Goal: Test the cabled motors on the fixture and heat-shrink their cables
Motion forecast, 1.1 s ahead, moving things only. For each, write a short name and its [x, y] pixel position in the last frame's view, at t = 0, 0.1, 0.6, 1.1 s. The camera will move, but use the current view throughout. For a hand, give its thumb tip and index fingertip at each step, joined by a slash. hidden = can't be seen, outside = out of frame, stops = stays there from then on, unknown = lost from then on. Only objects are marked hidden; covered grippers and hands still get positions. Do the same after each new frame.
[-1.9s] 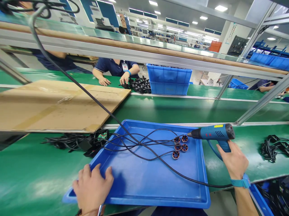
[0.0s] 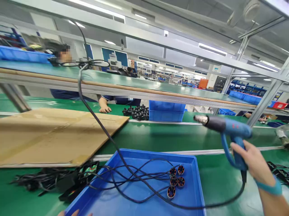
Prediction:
blue heat gun: [231, 130] [231, 108] [214, 94] [203, 85]
right hand: [230, 143]/[233, 148] [230, 121]/[232, 125] unknown

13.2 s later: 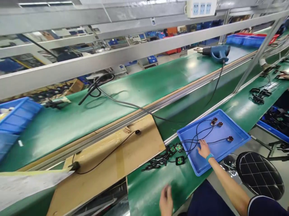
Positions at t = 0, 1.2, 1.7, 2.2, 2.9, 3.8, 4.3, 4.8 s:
motor with black cable and control box: [209, 143] [201, 171] [216, 182] [228, 177] outside outside outside outside
left hand: [169, 184]/[169, 186] [172, 148]/[172, 147] [192, 181]/[195, 176] [189, 188]/[191, 189] outside outside outside outside
right hand: [200, 147]/[199, 142] [200, 164]/[201, 167] [205, 146]/[208, 149] [210, 138]/[211, 138] outside outside outside outside

